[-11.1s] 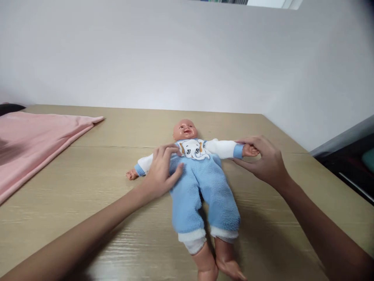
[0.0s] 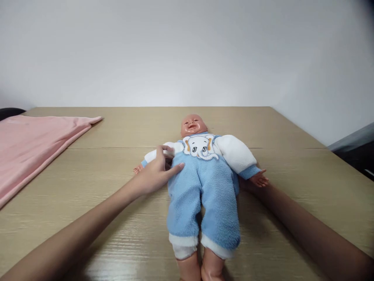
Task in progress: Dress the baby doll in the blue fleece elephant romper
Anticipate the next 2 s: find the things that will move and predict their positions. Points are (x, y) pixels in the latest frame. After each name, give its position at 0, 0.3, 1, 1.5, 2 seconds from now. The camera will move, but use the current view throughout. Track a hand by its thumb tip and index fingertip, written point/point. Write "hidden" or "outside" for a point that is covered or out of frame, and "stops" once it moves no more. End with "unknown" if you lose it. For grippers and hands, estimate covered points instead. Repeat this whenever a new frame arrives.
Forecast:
left hand: (184, 161)/(174, 153) (170, 152)/(163, 144) (173, 150)/(169, 156) (161, 144)/(163, 153) (173, 155)/(174, 153)

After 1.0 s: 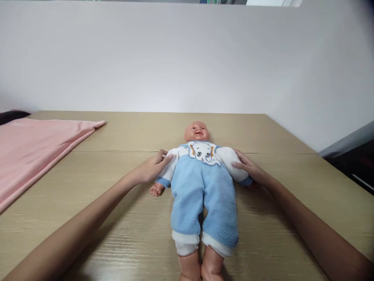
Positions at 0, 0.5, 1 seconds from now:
left hand: (174, 154)/(170, 159) (162, 148)/(164, 157) (174, 158)/(175, 157)

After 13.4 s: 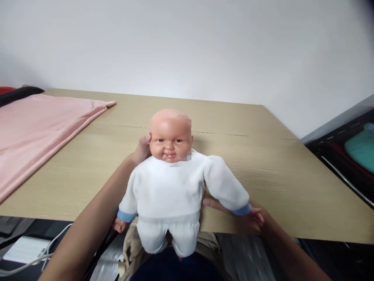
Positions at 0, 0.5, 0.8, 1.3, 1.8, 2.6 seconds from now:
baby doll: (171, 187) (177, 172) (181, 161) (182, 147) (182, 145) (183, 142)
left hand: (151, 134)/(173, 131) (167, 121)/(185, 131) (174, 114)/(188, 125) (179, 108)/(189, 114) (178, 108)/(188, 112) (179, 108)/(186, 115)

